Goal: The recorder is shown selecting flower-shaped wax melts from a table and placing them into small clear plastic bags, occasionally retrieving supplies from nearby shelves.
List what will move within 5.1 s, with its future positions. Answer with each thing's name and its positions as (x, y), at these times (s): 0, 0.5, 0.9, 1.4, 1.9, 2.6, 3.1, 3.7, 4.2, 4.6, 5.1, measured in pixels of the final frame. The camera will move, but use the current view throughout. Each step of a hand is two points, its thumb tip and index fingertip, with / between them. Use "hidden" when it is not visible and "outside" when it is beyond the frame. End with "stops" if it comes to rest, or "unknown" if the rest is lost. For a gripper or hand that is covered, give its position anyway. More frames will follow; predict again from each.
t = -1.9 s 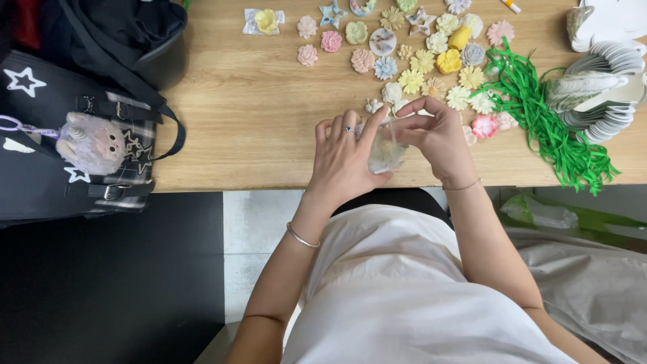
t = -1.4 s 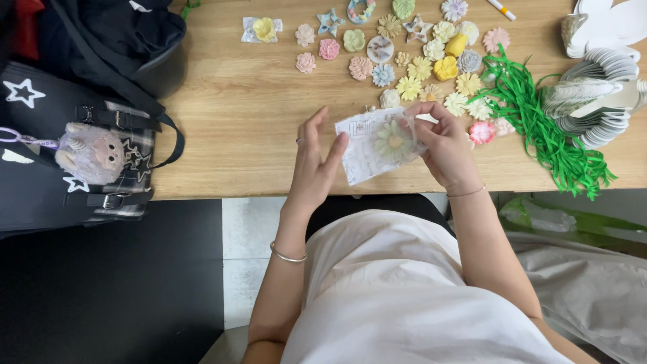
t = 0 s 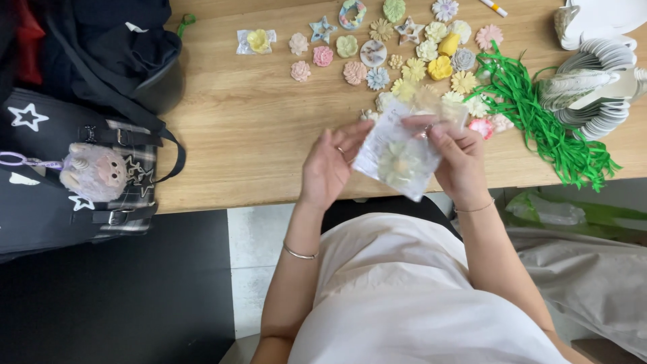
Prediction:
clear printed bag with pale green daisy wax melt: (401, 152) (399, 151) (394, 143) (398, 137) (390, 137) (389, 137) (382, 139) (382, 149) (376, 161) (332, 137) (310, 62)
left hand: (337, 135)/(360, 123) (382, 130)/(386, 138) (369, 122)/(374, 134) (379, 137)/(344, 94) (396, 153)/(389, 121) (386, 155)/(378, 120) (378, 152)/(374, 133) (360, 161)/(375, 153) (364, 171)/(365, 168) (332, 144)/(312, 121) (282, 78)/(271, 42)
right hand: (434, 133)/(419, 139) (440, 111)/(437, 110) (416, 131)/(421, 110) (433, 111)/(429, 123) (418, 122)/(408, 118) (416, 120)/(404, 118) (410, 129)/(400, 115) (409, 126)/(398, 127) (397, 138)/(395, 135) (351, 139)/(347, 116) (325, 65)/(328, 68)

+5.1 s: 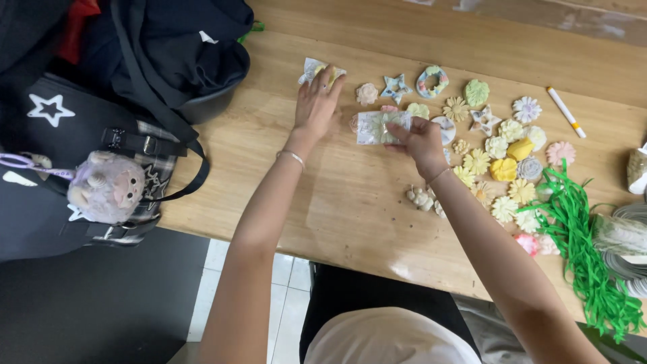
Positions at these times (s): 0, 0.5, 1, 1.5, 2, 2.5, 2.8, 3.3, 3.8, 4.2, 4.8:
clear printed bag with pale green daisy wax melt: (383, 127) (345, 111) (279, 130) (293, 124) stops
clear bag with yellow flower wax melt: (320, 73) (293, 107) (244, 145) (240, 164) (267, 150) stops
clear bag with white printed backing: hidden hidden hidden hidden hidden hidden hidden outside outside (545, 184) (409, 257)
left hand: (338, 115)/(342, 76) (296, 124)/(293, 93) (284, 163)/(256, 129) (291, 166)/(275, 139) (334, 177)/(308, 155) unknown
right hand: (392, 126)/(392, 128) (352, 109)/(353, 107) (288, 124)/(293, 127) (328, 142)/(330, 136) (420, 187)/(415, 170) outside outside outside unknown

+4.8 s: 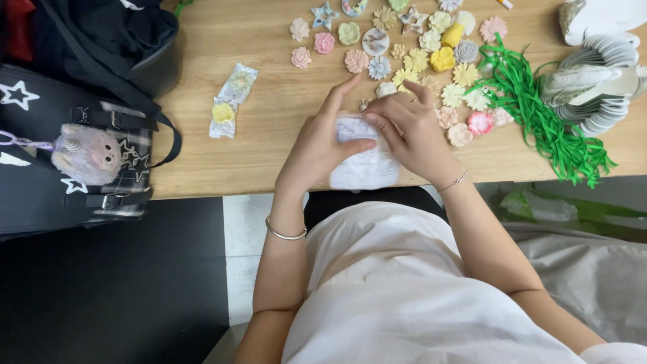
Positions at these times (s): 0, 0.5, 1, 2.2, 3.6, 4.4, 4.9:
clear bag with white printed backing: (364, 154) (388, 158) (381, 155) (350, 157) (344, 157) (341, 171) (343, 174)
pale green cupped flower wax melt: (349, 32) (349, 32) (349, 32) (349, 32) (417, 35) (410, 56) (407, 65)
left hand: (378, 145)/(352, 71) (381, 118)/(376, 116) (384, 122)/(376, 124) (358, 190)/(353, 131) (354, 182)/(334, 130) (348, 196)/(329, 145) (349, 198)/(331, 146)
right hand: (369, 122)/(367, 119) (389, 128)/(401, 110) (372, 160)/(382, 149) (391, 107)/(382, 100) (402, 71)/(428, 9) (447, 49)/(378, 50) (446, 58)/(381, 60)

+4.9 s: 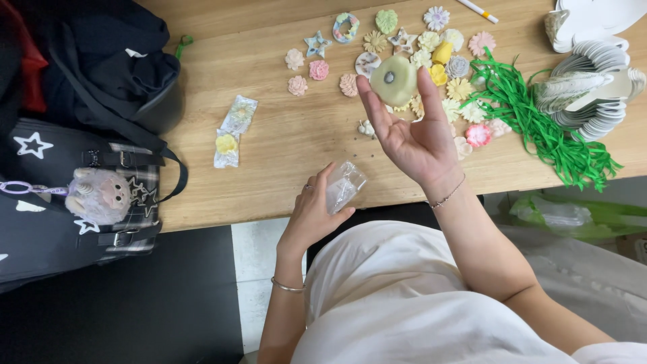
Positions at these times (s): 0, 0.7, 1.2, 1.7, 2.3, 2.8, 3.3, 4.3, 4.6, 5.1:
clear bag with white printed backing: (344, 187) (348, 186) (350, 186) (352, 185) (353, 183) (349, 163) (361, 163) (371, 164) (363, 143) (371, 135)
pale green cupped flower wax melt: (393, 80) (414, 74) (417, 82) (398, 83) (412, 83) (398, 108) (379, 139) (372, 155) (385, 137) (386, 131)
left hand: (352, 210)/(330, 162) (356, 210)/(335, 160) (357, 209)/(336, 161) (359, 209)/(337, 161) (360, 208)/(339, 158) (377, 186)/(322, 125) (370, 187)/(339, 123) (368, 188)/(359, 119) (365, 162)/(312, 102) (365, 145)/(366, 130)
right hand: (429, 70)/(369, 77) (457, 67)/(395, 70) (426, 116)/(442, 54) (427, 95)/(425, 60) (443, 84)/(404, 67) (418, 117)/(405, 77) (382, 164)/(383, 114) (376, 181)/(369, 148) (387, 161)/(388, 123) (393, 151)/(394, 114)

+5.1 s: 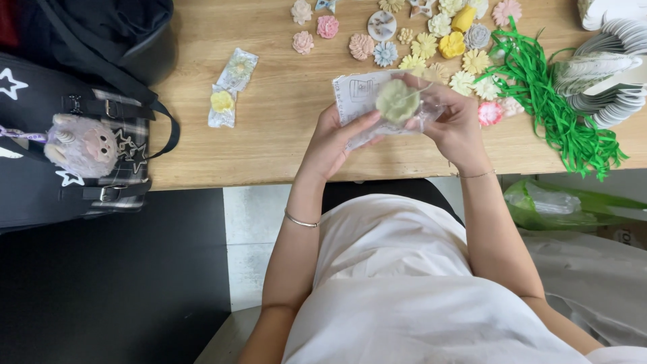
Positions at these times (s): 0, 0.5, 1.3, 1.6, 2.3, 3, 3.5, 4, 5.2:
clear bag with white printed backing: (379, 104) (388, 99) (397, 105) (399, 115) (412, 113) (407, 111) (405, 109) (404, 110) (248, 44)
pale green cupped flower wax melt: (396, 101) (386, 98) (382, 119) (391, 132) (406, 123) (407, 124) (404, 120) (404, 119) (250, 47)
left hand: (372, 116)/(374, 98) (384, 113)/(382, 91) (345, 100)/(381, 90) (337, 105)/(377, 96) (383, 101)/(386, 96) (411, 134)/(408, 100) (411, 143)/(400, 89) (393, 131)/(393, 100) (253, 43)/(239, 51)
right hand: (401, 124)/(407, 83) (417, 102)/(422, 88) (438, 96)/(447, 91) (446, 90)/(454, 88) (424, 107)/(436, 77) (436, 90)/(427, 90) (434, 90)/(427, 92) (437, 90)/(434, 100) (392, 97)/(393, 93)

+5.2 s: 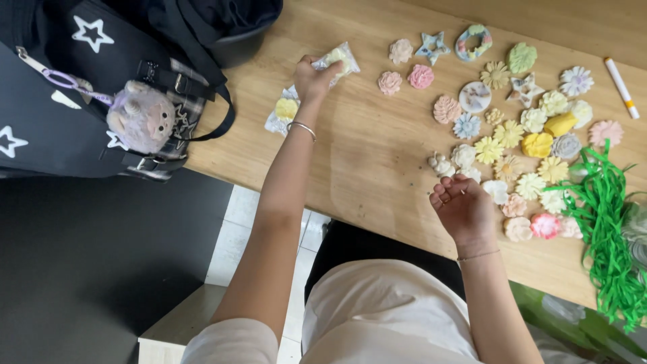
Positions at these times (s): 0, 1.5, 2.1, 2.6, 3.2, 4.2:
clear bag with white printed backing: (337, 63) (315, 54) (329, 41) stops
pale green cupped flower wax melt: (337, 63) (314, 54) (330, 51) hidden hidden hidden
left hand: (342, 63)/(324, 62) (317, 47)/(286, 44) (469, 99)/(439, 51) unknown
right hand: (457, 184)/(460, 180) (438, 195)/(441, 193) (544, 136)/(543, 132) unknown

